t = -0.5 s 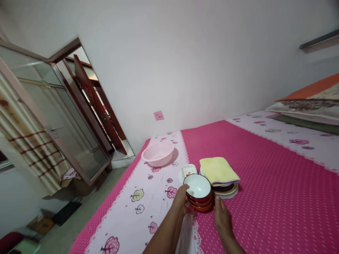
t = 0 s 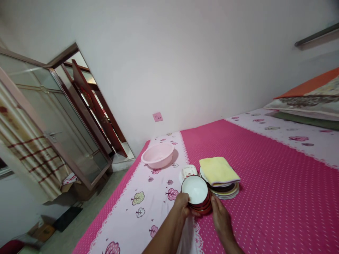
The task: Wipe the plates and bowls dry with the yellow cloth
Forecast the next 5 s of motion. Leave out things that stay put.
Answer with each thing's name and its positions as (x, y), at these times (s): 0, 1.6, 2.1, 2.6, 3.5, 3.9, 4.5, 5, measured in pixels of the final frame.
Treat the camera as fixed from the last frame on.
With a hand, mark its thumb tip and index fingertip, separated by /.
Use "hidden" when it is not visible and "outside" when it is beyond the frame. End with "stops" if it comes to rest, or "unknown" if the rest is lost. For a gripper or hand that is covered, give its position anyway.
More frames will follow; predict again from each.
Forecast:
stack of red and orange bowls: (197, 195) hidden hidden hidden hidden (161, 174) stops
right hand: (212, 197)/(209, 192) (189, 216)/(187, 213) stops

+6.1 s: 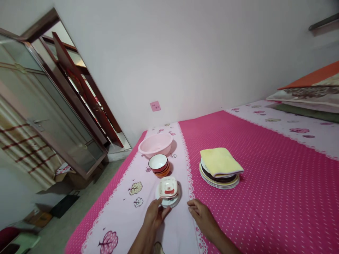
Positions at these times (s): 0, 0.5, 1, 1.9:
stack of small white dishes: (168, 190) (145, 189) (138, 184) (138, 184)
left hand: (162, 196)/(162, 196) (139, 194)/(140, 195) (129, 187)/(131, 188) (184, 178)/(186, 179)
right hand: (189, 208)/(186, 206) (189, 208)/(186, 206) (187, 209)/(186, 207) (240, 175)/(241, 173)

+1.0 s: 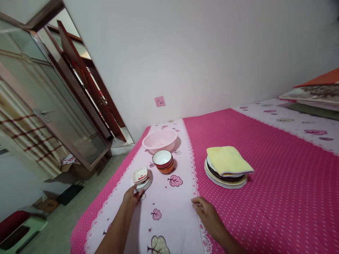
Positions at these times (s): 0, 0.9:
left hand: (133, 180)/(134, 181) (189, 174)/(191, 176)
right hand: (191, 205)/(190, 203) (247, 175)/(249, 172)

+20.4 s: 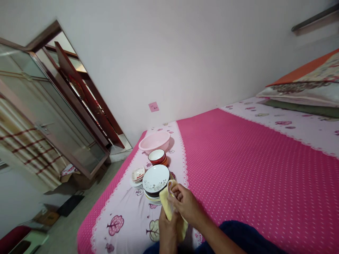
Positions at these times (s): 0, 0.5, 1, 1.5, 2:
left hand: (178, 205)/(173, 199) (165, 200)/(164, 194) (167, 202)/(164, 194) (173, 205)/(168, 196) (174, 207)/(168, 198)
right hand: (169, 198)/(171, 195) (177, 193)/(172, 189) (172, 208)/(169, 203) (174, 207)/(165, 197) (174, 206)/(167, 195)

